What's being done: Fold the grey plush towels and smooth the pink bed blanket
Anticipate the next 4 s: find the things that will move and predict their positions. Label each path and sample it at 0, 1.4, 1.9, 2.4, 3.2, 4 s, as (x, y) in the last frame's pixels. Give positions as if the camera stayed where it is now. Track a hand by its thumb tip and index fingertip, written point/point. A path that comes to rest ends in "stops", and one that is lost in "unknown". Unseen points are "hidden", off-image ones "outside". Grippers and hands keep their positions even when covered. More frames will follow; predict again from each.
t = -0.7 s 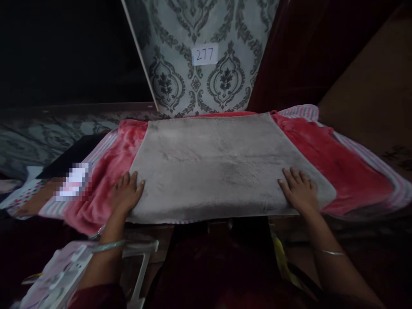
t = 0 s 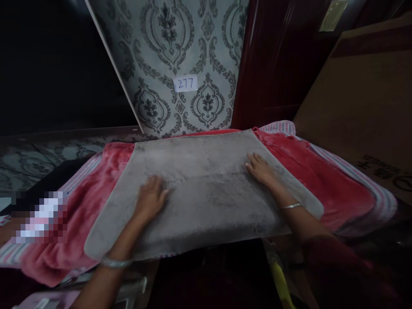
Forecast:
left hand: (164, 191)/(162, 179) (147, 188)/(144, 180) (131, 185)/(128, 179) (124, 195)/(121, 187) (189, 191)/(190, 178) (137, 186)/(135, 175)
right hand: (246, 164)/(246, 156) (238, 170)/(236, 163) unknown

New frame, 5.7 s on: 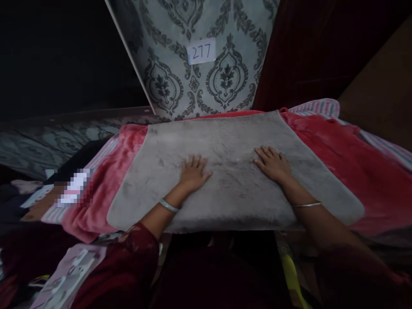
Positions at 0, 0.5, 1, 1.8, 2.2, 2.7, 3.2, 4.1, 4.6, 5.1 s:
left hand: (211, 172)/(207, 159) (173, 157)/(167, 151) (189, 149)/(186, 142) (188, 138)/(188, 132) (162, 133)/(157, 129) (166, 130)/(164, 132) (253, 132)/(250, 126) (157, 130)/(154, 127) (159, 129)/(154, 127) (188, 153)/(191, 145)
right hand: (254, 159)/(254, 149) (250, 149)/(250, 142) (230, 150)/(229, 144) (228, 136)/(228, 130) (235, 131)/(237, 126) (263, 124)/(262, 121) (259, 126)/(259, 122) (258, 124)/(258, 119) (251, 127)/(252, 122) (229, 179)/(223, 164)

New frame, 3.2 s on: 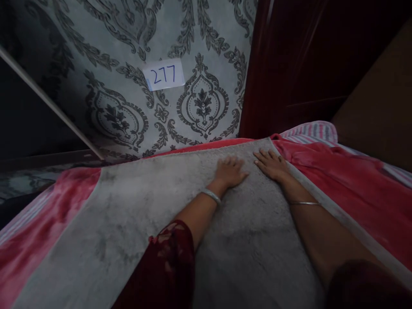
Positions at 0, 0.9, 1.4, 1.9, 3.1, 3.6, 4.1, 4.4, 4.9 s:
grey plush towel: (203, 230) (203, 230) (203, 230) (203, 230) (194, 299) outside outside outside outside
left hand: (249, 172)/(243, 161) (118, 177)/(117, 170) (119, 176)/(116, 171) (159, 218)/(165, 200) outside outside outside outside (185, 274)/(181, 234)
right hand: (254, 160)/(253, 153) (252, 157)/(250, 149) (245, 162)/(244, 155) (226, 288)/(213, 244) outside outside outside outside (236, 250)/(231, 222)

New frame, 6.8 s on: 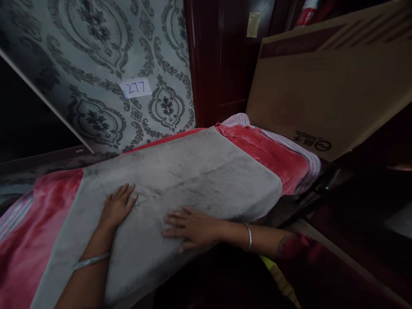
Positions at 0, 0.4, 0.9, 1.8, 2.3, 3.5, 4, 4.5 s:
left hand: (133, 197)/(133, 186) (133, 197)/(133, 186) (134, 195)/(133, 186) (114, 202)/(106, 197) (153, 202)/(148, 191) (160, 184)/(157, 176) (149, 182)/(153, 176) (152, 183)/(154, 177)
right hand: (176, 253)/(163, 235) (219, 167)/(216, 158) (210, 184)/(206, 171) (194, 177)/(191, 168) (196, 177)/(193, 169) (192, 175)/(190, 167) (163, 207)/(154, 198) (205, 160)/(204, 155)

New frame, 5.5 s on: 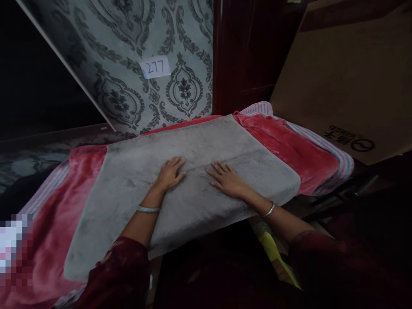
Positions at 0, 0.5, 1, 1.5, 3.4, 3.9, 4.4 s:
grey plush towel: (183, 172) (183, 172) (183, 172) (183, 172) hidden (196, 171) (191, 174)
left hand: (184, 172)/(184, 161) (141, 189)/(137, 178) (112, 203)/(102, 195) (147, 201)/(147, 187) unknown
right hand: (210, 180)/(206, 168) (211, 183)/(207, 172) (195, 253)/(180, 228) (201, 201)/(194, 187) unknown

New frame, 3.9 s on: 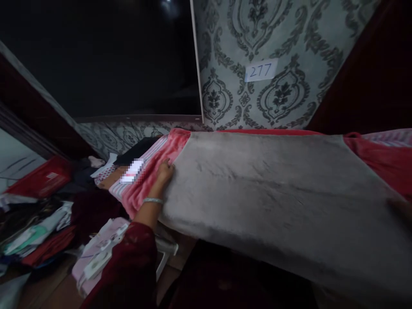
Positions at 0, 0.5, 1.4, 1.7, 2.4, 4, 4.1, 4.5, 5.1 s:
grey plush towel: (264, 180) (265, 180) (267, 179) (265, 180) (255, 174) stops
left hand: (173, 165)/(170, 158) (175, 166)/(174, 159) (175, 167)/(177, 164) (175, 163)/(177, 159) (213, 161)/(212, 153) (201, 139)/(197, 136) (202, 140)/(200, 137) (226, 177)/(231, 166) (214, 173)/(216, 169)

